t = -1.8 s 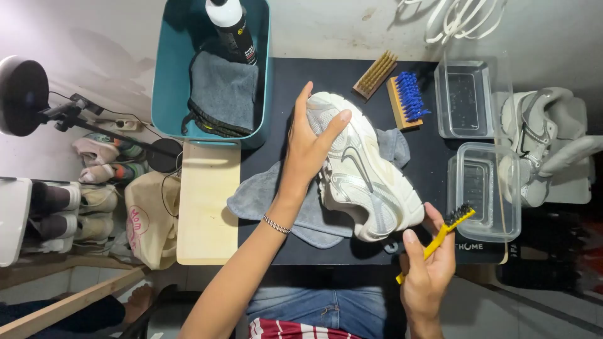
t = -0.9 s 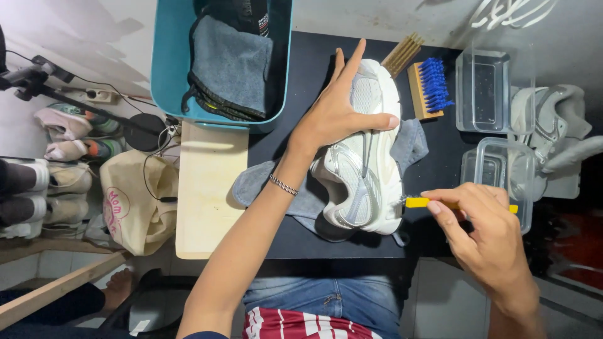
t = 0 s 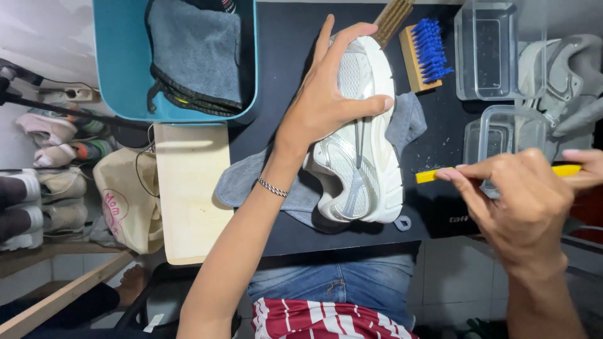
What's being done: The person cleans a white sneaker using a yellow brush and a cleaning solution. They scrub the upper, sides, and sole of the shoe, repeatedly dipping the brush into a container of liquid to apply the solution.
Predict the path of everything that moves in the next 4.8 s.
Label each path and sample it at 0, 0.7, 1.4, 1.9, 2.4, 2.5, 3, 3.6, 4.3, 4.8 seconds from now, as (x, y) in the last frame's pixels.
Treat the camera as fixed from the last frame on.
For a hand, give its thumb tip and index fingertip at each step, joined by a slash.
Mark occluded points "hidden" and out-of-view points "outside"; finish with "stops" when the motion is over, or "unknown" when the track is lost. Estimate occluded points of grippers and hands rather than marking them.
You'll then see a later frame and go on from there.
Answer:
white and silver sneaker: (358, 137) (359, 134) (355, 133) (365, 134) (358, 133) (361, 135) (363, 143) stops
yellow brush: (495, 173) (488, 141) (434, 171) (436, 179) (429, 208) (431, 212) (430, 238) (445, 207) (442, 207) (469, 177)
left hand: (389, 104)/(374, 34) (387, 105)/(371, 33) (386, 101)/(371, 30) (379, 107)/(341, 37) (360, 202)/(341, 190) (364, 206)/(348, 198) (361, 205)/(339, 198) stops
right hand: (442, 167)/(467, 175) (411, 158)/(448, 182) (392, 194)/(412, 206) (442, 179)/(437, 178) (428, 200)/(423, 201) (430, 202)/(424, 201) (387, 237)/(384, 240) (400, 209)/(405, 210) (404, 208)/(403, 210) (436, 178)/(430, 185)

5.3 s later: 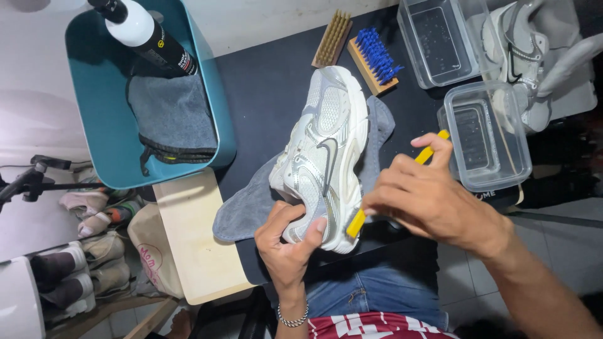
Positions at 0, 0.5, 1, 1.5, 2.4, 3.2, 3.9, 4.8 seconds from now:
white and silver sneaker: (325, 158) (325, 160) (331, 166) (335, 170) (337, 168) (333, 165) stops
yellow brush: (396, 184) (401, 183) (408, 146) (380, 198) (384, 211) (408, 192) (417, 212) (434, 200)
left hand: (323, 219)/(309, 214) (326, 219)/(312, 216) (325, 223)/(314, 218) (332, 228)/(320, 223) (336, 227)/(321, 221) (332, 224)/(316, 217) (332, 224)/(315, 217) (335, 226)/(318, 225)
right hand: (369, 207)/(370, 208) (371, 203)/(374, 214) (381, 161)/(376, 180) (361, 216)/(362, 231) (362, 227)/(370, 243) (371, 210)/(378, 214) (386, 222)/(390, 221) (400, 206)/(403, 209)

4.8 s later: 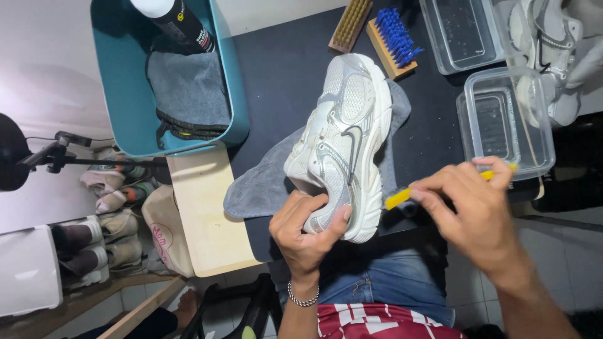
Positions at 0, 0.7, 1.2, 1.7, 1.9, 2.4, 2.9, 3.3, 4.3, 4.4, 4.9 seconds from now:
white and silver sneaker: (344, 146) (343, 142) (342, 141) (342, 142) (340, 139) (340, 141) (357, 143) (355, 146) (329, 144) stops
yellow brush: (450, 185) (404, 202) (435, 174) (459, 201) (419, 224) (414, 223) (443, 219) (455, 209) (445, 212) (408, 241) (391, 199)
left hand: (347, 205)/(329, 204) (347, 203)/(328, 202) (345, 204)/(328, 202) (347, 204)/(328, 203) (345, 203)/(327, 202) (347, 201)/(328, 202) (379, 202)/(358, 198) (369, 200)/(351, 199) (322, 202)/(316, 202) (322, 203)/(318, 201) (323, 208)/(317, 202)
right hand: (414, 189)/(417, 193) (394, 204)/(376, 228) (386, 188)/(393, 190) (420, 208)/(425, 205) (384, 235)/(387, 228) (378, 231)/(381, 229) (415, 221)/(407, 222) (423, 204)/(420, 208) (403, 209)/(410, 211) (367, 248)/(379, 251) (350, 214)/(380, 226)

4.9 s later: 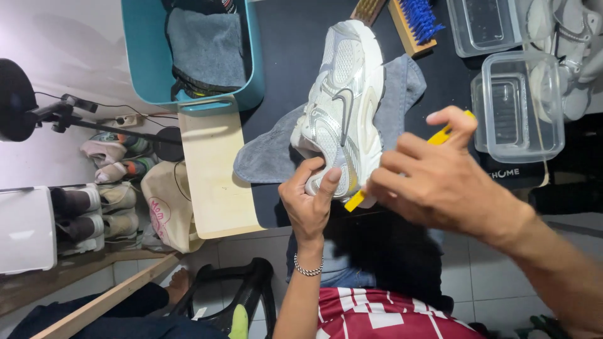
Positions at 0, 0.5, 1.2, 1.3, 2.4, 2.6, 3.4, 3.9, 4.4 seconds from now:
white and silver sneaker: (343, 111) (345, 117) (350, 116) (349, 117) (348, 102) (347, 92) (361, 85) stops
yellow brush: (408, 160) (441, 131) (462, 129) (422, 149) (443, 168) (478, 151) (445, 166) (475, 142) (442, 164)
left hand: (336, 171)/(329, 170) (341, 174)/(329, 172) (353, 179)/(331, 177) (353, 178)/(331, 179) (355, 158)/(338, 161) (357, 147)/(342, 154) (390, 120)/(371, 120) (389, 124)/(367, 122) (390, 127)/(367, 126)
right hand: (366, 174)/(395, 187) (397, 141)/(415, 149) (415, 144)/(427, 151) (390, 157)/(405, 164) (399, 174)/(413, 181) (435, 153)/(450, 161) (395, 181)/(408, 180) (426, 147)/(441, 145) (399, 175)/(412, 183)

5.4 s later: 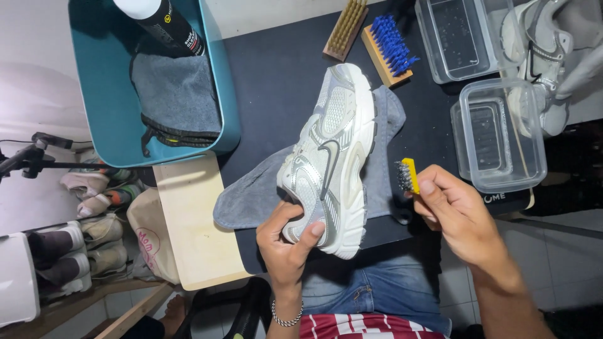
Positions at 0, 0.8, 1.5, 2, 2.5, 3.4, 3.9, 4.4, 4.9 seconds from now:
white and silver sneaker: (331, 160) (331, 161) (314, 166) stops
yellow brush: (415, 186) (390, 174) (372, 166) (365, 152) (381, 151) (407, 160) (423, 162) (421, 157) (441, 205)
gray cloth with hanging loop: (281, 184) (281, 184) (281, 184) (281, 184) (310, 185) (306, 180) (307, 179) (312, 176) (308, 179)
left hand: (320, 222)/(309, 221) (321, 220)/(309, 221) (365, 272)/(362, 269) (383, 202)/(374, 161) (395, 201)/(359, 154) (403, 170)/(406, 136) (409, 178)/(419, 165) (416, 167)/(422, 155) (439, 200)/(427, 187)
right hand: (422, 182)/(412, 202) (378, 152)/(383, 125) (379, 167)/(390, 153) (398, 181)/(398, 158) (385, 183)/(374, 172) (401, 204)/(399, 164) (398, 184)/(399, 168) (395, 196)/(397, 183) (452, 200)/(431, 196)

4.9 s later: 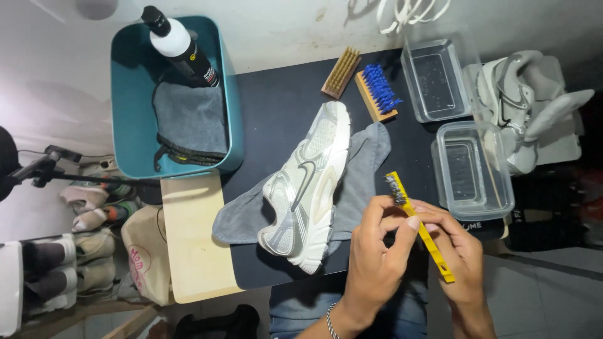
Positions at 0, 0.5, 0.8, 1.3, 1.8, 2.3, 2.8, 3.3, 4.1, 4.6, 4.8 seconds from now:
white and silver sneaker: (307, 186) (307, 186) (307, 186) (307, 186) (309, 188) (322, 185) (328, 181) (326, 179) (335, 180) (324, 180) (317, 182)
yellow brush: (421, 228) (440, 221) (493, 179) (495, 181) (515, 179) (449, 198) (404, 205) (411, 210) (411, 249) (432, 221) (429, 236)
left hand: (414, 219)/(405, 208) (432, 240)/(418, 202) (408, 272)/(412, 240) (293, 301)/(287, 291) (275, 232)/(277, 223) (313, 228)/(298, 233) (321, 230)/(306, 230) (323, 227)/(306, 229) (345, 223)/(319, 230) (324, 223)/(306, 233) (314, 229)/(303, 239)
right hand: (430, 223)/(412, 219) (467, 223)/(426, 239) (503, 191)/(501, 172) (506, 191)/(500, 174) (521, 194)/(517, 179) (453, 205)/(444, 200) (349, 216)/(391, 216) (352, 216)/(390, 219) (355, 255)/(391, 257) (386, 211)/(421, 227) (387, 223)/(419, 242)

